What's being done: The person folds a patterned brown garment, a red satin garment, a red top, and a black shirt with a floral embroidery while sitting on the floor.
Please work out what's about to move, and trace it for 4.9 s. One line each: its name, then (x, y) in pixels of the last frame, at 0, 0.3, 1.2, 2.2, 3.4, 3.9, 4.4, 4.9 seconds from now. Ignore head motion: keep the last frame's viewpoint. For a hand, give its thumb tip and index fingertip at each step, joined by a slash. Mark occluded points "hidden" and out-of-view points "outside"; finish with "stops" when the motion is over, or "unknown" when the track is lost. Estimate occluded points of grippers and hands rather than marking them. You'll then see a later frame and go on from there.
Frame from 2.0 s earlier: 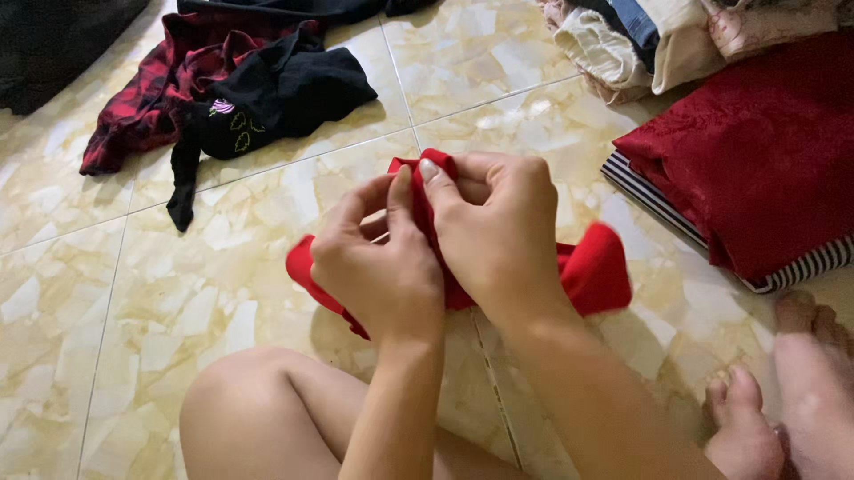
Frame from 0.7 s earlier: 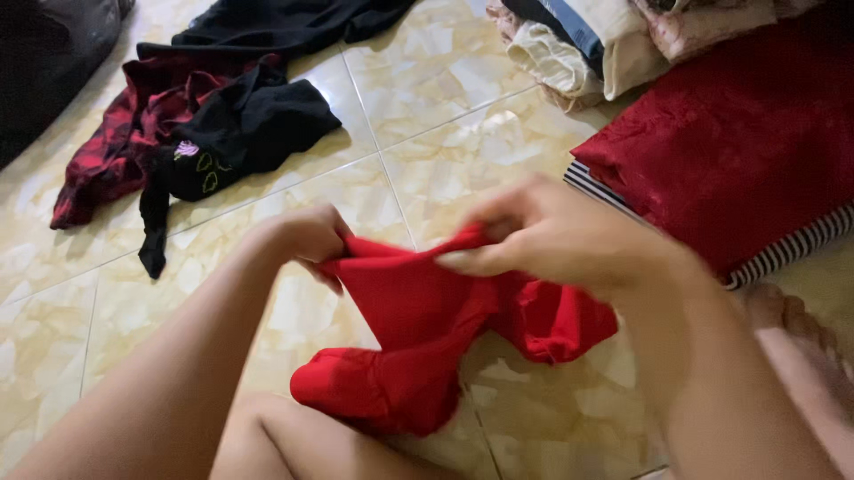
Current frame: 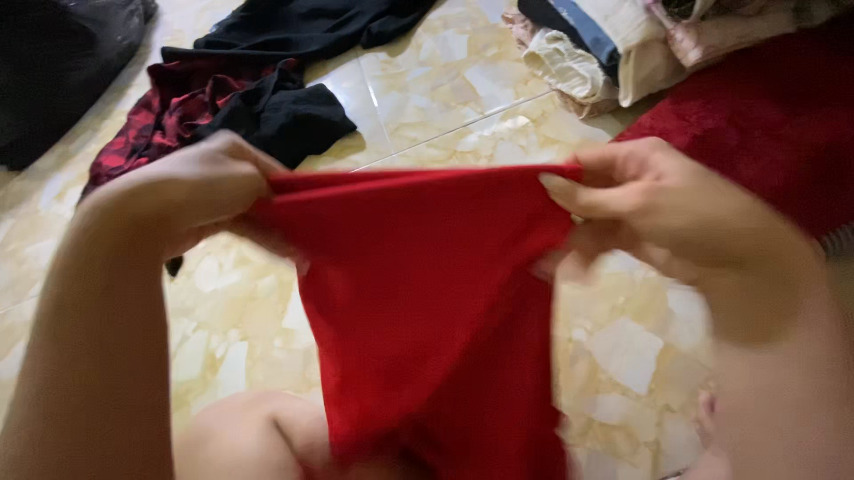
red top: (427, 300) (421, 133) (488, 303) (468, 305) (480, 294) (481, 292) (482, 292) (479, 302)
left hand: (237, 224)/(320, 223) (201, 121)/(281, 53) (388, 289)/(376, 316) (393, 303)/(396, 326) (414, 345)/(415, 381) (416, 347)/(412, 383) (412, 350)/(406, 377) (414, 349)/(395, 365)
right hand: (543, 197)/(530, 216) (532, 142)/(532, 114) (571, 241)/(584, 213) (437, 287)/(441, 241) (442, 289)/(441, 253) (440, 288)/(439, 253) (445, 264)/(453, 222) (507, 261)/(512, 232)

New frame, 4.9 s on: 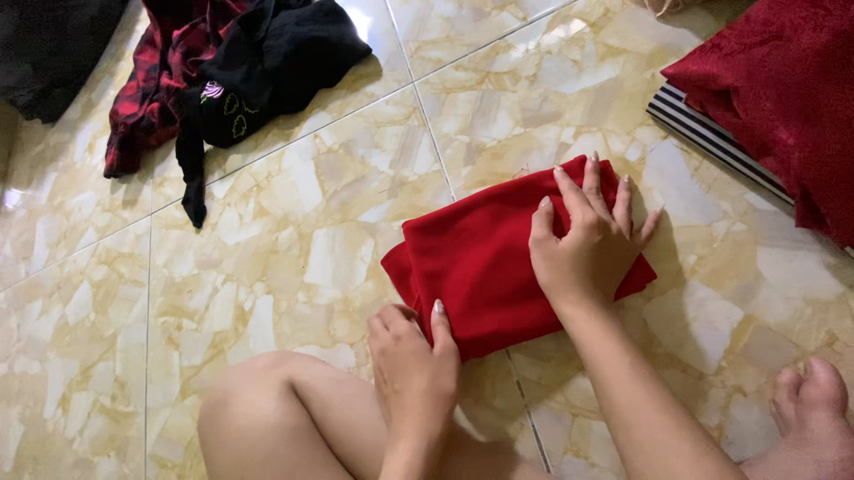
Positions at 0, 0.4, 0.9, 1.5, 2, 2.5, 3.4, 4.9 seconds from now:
red top: (514, 260) (523, 267) (455, 212) (540, 217) outside outside stops
black shirt with floral embroidery: (258, 77) (258, 77) (258, 77) (258, 77) (258, 77) (258, 77) (258, 77) (343, 94)
left hand: (438, 312)/(418, 328) (469, 282)/(458, 303) (444, 259)/(441, 255) (498, 291)/(506, 284) (469, 235)/(487, 248) (461, 324)/(454, 329) (319, 358)/(321, 359) (345, 173)/(385, 166)
right hand: (550, 214)/(557, 178) (543, 179)/(541, 161) (534, 168)/(538, 219) (559, 208)/(552, 181) outside outside (528, 183)/(531, 173) (389, 28)/(343, 90)

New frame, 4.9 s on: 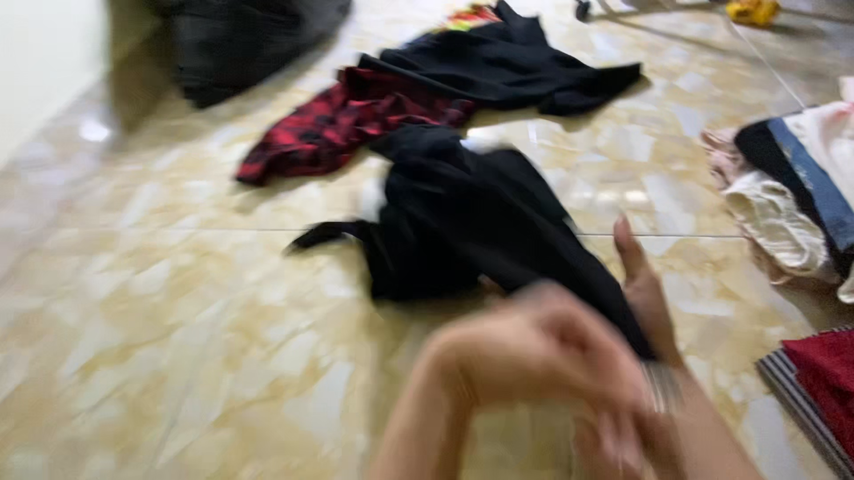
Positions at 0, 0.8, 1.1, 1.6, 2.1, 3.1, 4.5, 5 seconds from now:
black shirt with floral embroidery: (474, 227) (521, 331) (537, 334) (426, 185) (513, 358) (581, 393) (450, 304) (466, 311)
left hand: (616, 381)/(630, 379) (461, 392)/(496, 439) (458, 398)/(471, 390) (347, 296)/(346, 261) (402, 374)/(345, 379) (523, 466)/(457, 386) (442, 374)/(458, 383) (461, 373)/(501, 369)
right hand: (601, 246)/(535, 262) (629, 450)/outside (684, 438)/outside (821, 317)/(758, 284) (690, 378)/(711, 373) (673, 340)/(653, 344) (621, 408)/(603, 415) (695, 454)/(672, 468)

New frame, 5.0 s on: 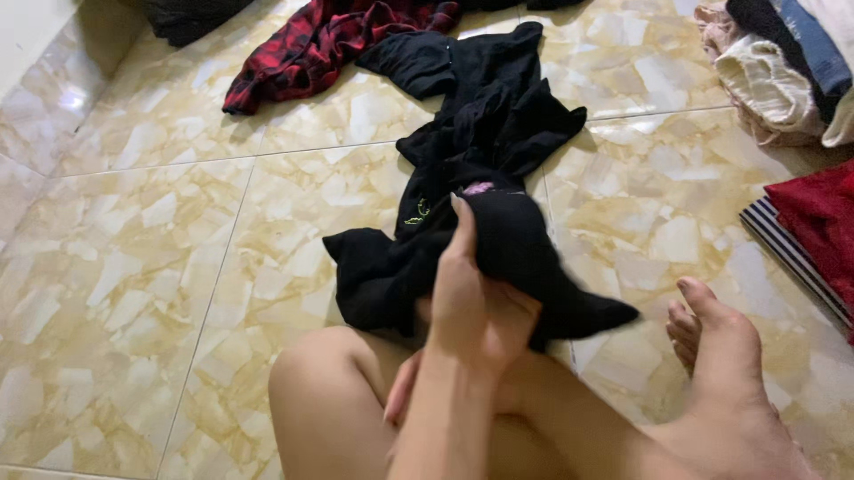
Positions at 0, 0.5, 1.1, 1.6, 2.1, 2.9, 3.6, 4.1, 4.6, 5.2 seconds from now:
black shirt with floral embroidery: (467, 200) (479, 217) (475, 207) (500, 215) (512, 260) (533, 186) (515, 19) (505, 150) (499, 151) (508, 173)
left hand: (463, 203)/(501, 198) (438, 256)/(486, 308) (399, 297)/(416, 317) (345, 359)/(335, 361) (385, 236)/(400, 255) (275, 259)/(263, 259) (259, 108)/(273, 111) (291, 202)/(301, 202) (389, 189)/(372, 157) (342, 285)/(359, 284)
right hand: (685, 289)/(663, 309) (689, 289)/(670, 309) (689, 289)/(676, 302) (679, 223)/(686, 211) (700, 276)/(601, 294) (693, 243)/(696, 260) (822, 5)/outside (713, 110)/(714, 106) (590, 141)/(581, 99) (680, 258)/(675, 239)

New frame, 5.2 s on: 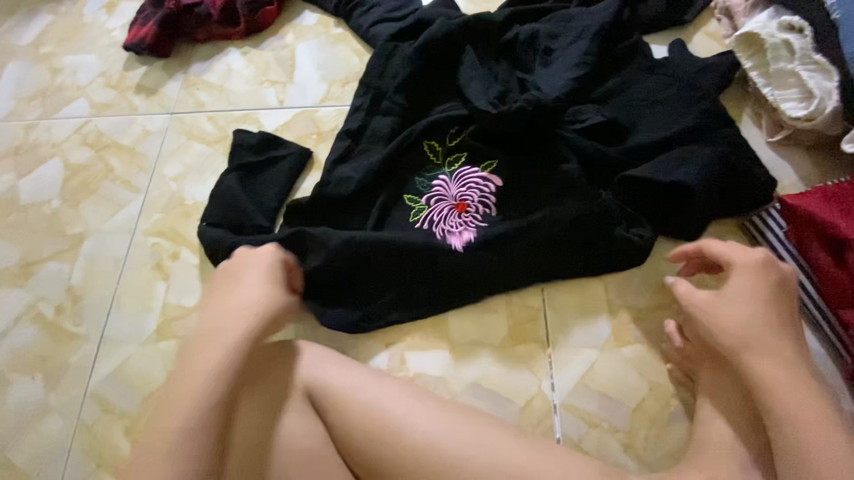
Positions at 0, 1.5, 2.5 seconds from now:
black shirt with floral embroidery: (487, 167) (482, 180) (492, 213)
left hand: (278, 302)/(301, 299) (435, 238)/(422, 262) (503, 407)/(496, 308)
right hand: (675, 282)/(671, 258) (759, 242)/(724, 217) (650, 311)/(663, 360)

